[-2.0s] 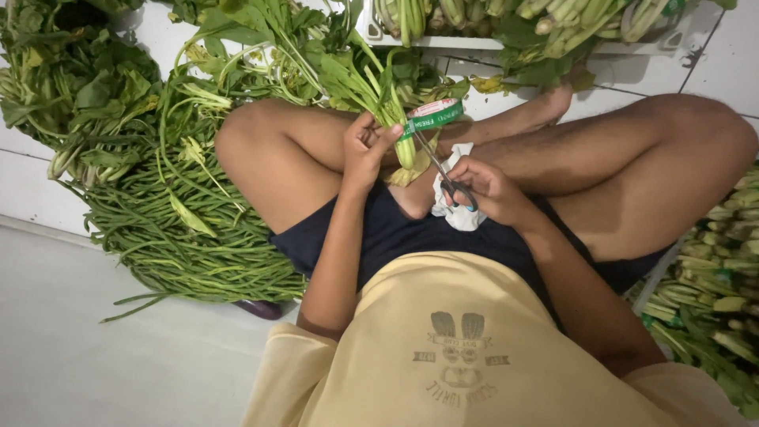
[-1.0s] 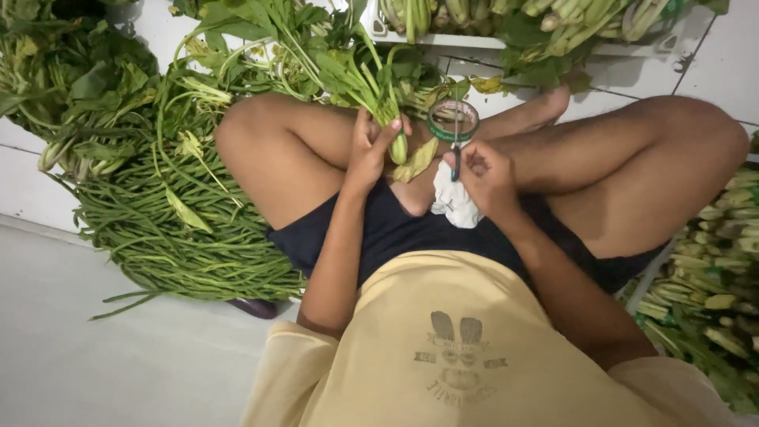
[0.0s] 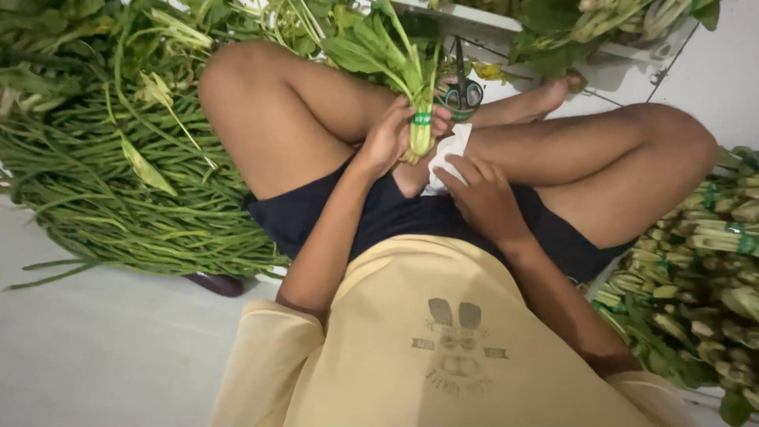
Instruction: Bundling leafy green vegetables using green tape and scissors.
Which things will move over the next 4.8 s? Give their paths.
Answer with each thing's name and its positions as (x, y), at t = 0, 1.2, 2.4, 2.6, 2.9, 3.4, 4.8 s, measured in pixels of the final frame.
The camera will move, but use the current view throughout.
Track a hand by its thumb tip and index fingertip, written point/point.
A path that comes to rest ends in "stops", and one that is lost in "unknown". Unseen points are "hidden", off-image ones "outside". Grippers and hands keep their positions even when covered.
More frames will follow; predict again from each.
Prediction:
taped bunch of leafy greens: (413, 85) (407, 77) (388, 41) (392, 47) (397, 68) (398, 65) (400, 72)
white cloth: (448, 157) (450, 121) (402, 78) (399, 92) (415, 135) (410, 115) (432, 136)
left hand: (410, 111)/(430, 93) (405, 99)/(422, 101) (395, 84)/(419, 81) (387, 85)/(419, 86) (371, 84)/(413, 87) (395, 96)/(411, 94) (397, 95)/(411, 88)
right hand: (453, 192)/(435, 170) (462, 117)/(463, 78) (409, 119)/(413, 92) (407, 117)/(411, 102) (426, 142)/(416, 135) (406, 120)/(416, 122) (425, 135)/(427, 118)

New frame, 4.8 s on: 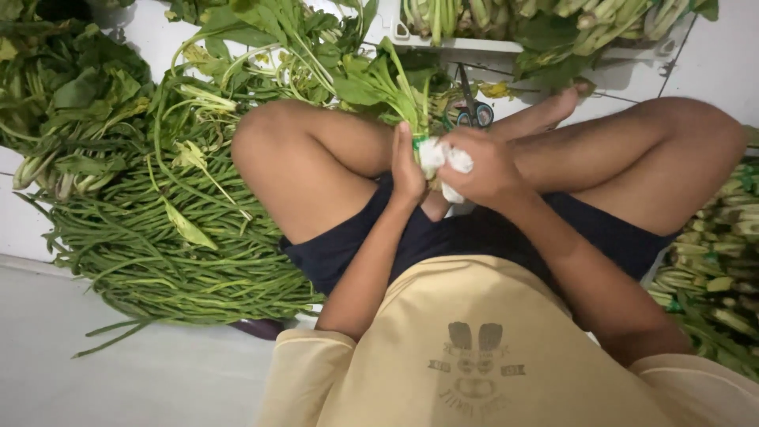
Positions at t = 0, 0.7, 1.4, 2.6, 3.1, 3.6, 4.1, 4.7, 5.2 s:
taped bunch of leafy greens: (406, 104) (407, 101) (408, 96) (405, 104) (506, 167) (511, 111) (416, 136) (415, 132) (419, 121)
white cloth: (444, 163) (436, 161) (428, 136) (442, 199) (519, 242) (519, 242) (519, 242) (504, 185) (472, 233)
yellow wilted leaf: hidden hidden hidden (434, 173) hidden hidden hidden (485, 160) (433, 196)
left hand: (405, 127)/(419, 117) (422, 138)/(422, 122) (404, 120)/(428, 114) (396, 112)/(420, 117) (495, 206)/(502, 200) (475, 178)/(461, 133) (403, 136)/(429, 154) (411, 127)/(440, 133) (419, 126)/(447, 122)
right hand: (437, 162)/(436, 146) (432, 152)/(427, 140) (427, 138)/(429, 130) (441, 172)/(453, 188) (560, 158)/(489, 128) (467, 157)/(510, 161) (470, 155)/(472, 151) (499, 163)/(499, 139) (450, 192)/(455, 193)

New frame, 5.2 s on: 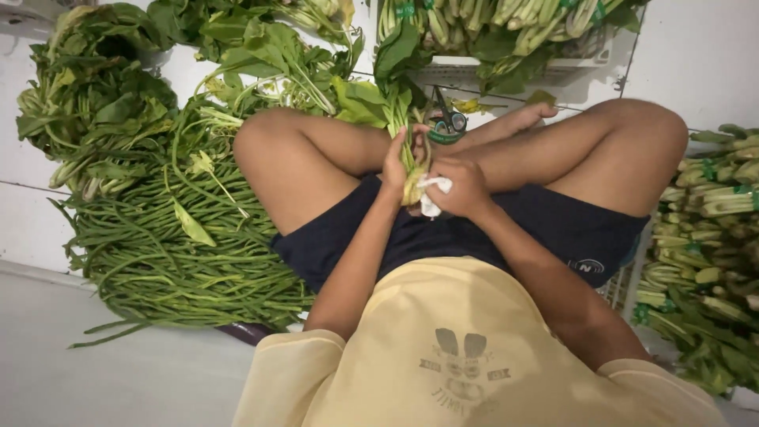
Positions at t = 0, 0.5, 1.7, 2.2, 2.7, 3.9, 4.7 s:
taped bunch of leafy greens: (401, 125) (405, 135) (404, 118) (401, 129) (406, 130) (463, 115) (441, 147)
white cloth: (434, 195) (465, 146) (442, 176) (443, 205) (475, 186) (493, 127) (508, 130)
yellow wilted leaf: (414, 187) (435, 135) hidden hidden (449, 178) hidden hidden
left hand: (400, 128)/(427, 126) (419, 136)/(418, 140) (401, 126)/(426, 137) (393, 127)/(419, 140) (397, 127)/(422, 137) (455, 184)/(457, 155) (449, 200)/(454, 195)
right hand: (429, 183)/(433, 184) (472, 132)/(462, 125) (440, 169)/(441, 154) (436, 195)/(435, 188) (462, 170)/(466, 180) (491, 156)/(481, 132) (505, 133)/(439, 132)

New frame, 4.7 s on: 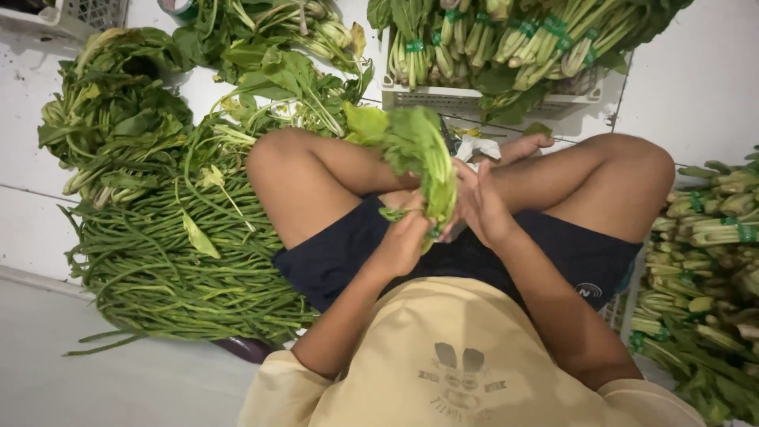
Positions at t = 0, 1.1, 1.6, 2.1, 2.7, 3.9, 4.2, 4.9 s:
taped bunch of leafy greens: (433, 172) outside outside hidden hidden hidden hidden hidden
white cloth: (477, 149) (477, 149) (477, 149) (446, 175) (445, 183) (449, 172) stops
untied bunch of leafy greens: (368, 125) (368, 125) (368, 125) (368, 125) (386, 125) (392, 110) (387, 111) (396, 116)
left hand: (438, 223)/(444, 218) (616, 64)/(604, 7) (401, 31)/(388, 28) (363, 130)/(347, 130) (412, 134)/(415, 131) (386, 117)/(386, 95) (381, 116)/(376, 107) (398, 130)/(392, 103)
right hand: (490, 162)/(430, 158) outside (562, 68)/(558, 67) (422, 170)/(429, 142) (429, 165)/(444, 154) (428, 145)/(429, 130) (414, 148)/(418, 126) (426, 142)/(424, 112)

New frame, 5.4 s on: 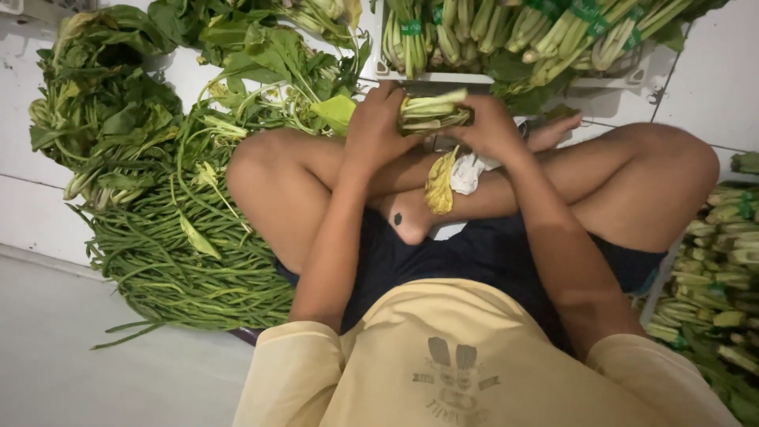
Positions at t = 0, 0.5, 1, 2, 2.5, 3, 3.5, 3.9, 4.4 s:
untied bunch of leafy greens: (415, 114) (431, 107) (412, 102) (415, 92) (403, 93) (411, 93) (421, 100) (397, 113) (433, 123)
left hand: (422, 134)/(407, 98) (417, 123)/(417, 84) (407, 122)/(409, 83) (409, 107)/(413, 91) (405, 102)/(408, 84) (419, 110)/(414, 77) (432, 130)/(400, 67) (407, 126)/(404, 103) (425, 141)/(432, 116)
right hand: (445, 135)/(447, 106) (479, 100)/(468, 87) (471, 129)/(464, 111) (468, 122)/(466, 97) (492, 119)/(485, 105) (445, 117)/(450, 81) (444, 137)/(432, 121) (474, 128)/(466, 102) (481, 144)/(468, 125)

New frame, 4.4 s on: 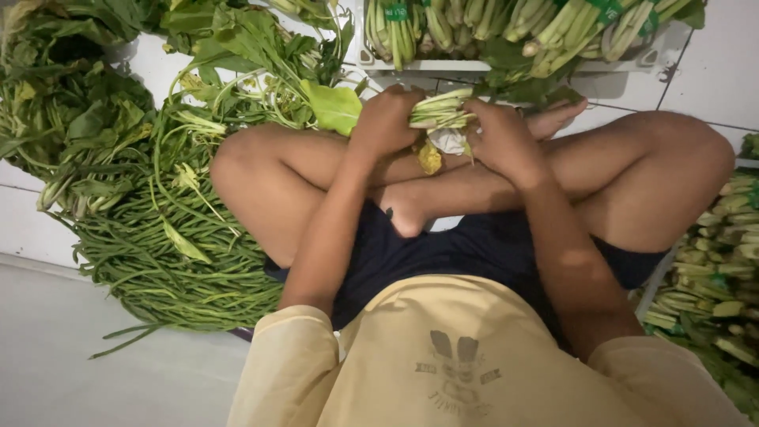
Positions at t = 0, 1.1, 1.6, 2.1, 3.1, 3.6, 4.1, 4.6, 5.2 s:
untied bunch of leafy greens: (425, 114) (400, 109) (357, 169) (129, 234) (118, 175) (118, 139) (45, 120) (57, 90) (57, 90)
left hand: (417, 132)/(423, 104) (403, 119)/(410, 69) (427, 153)/(411, 119) (212, 169)/(228, 164) (210, 149)/(203, 137) (201, 142)/(187, 145) (157, 110)/(145, 108) (202, 87)/(159, 109) (183, 26)/(180, 27)
right hand: (475, 134)/(462, 114) (472, 110)/(474, 99) (410, 142)/(420, 120) (303, 178)/(338, 177) (294, 168)/(290, 139) (297, 69)/(282, 97) (235, 91)/(228, 71) (259, 57)/(261, 60) (303, 68)/(296, 53)

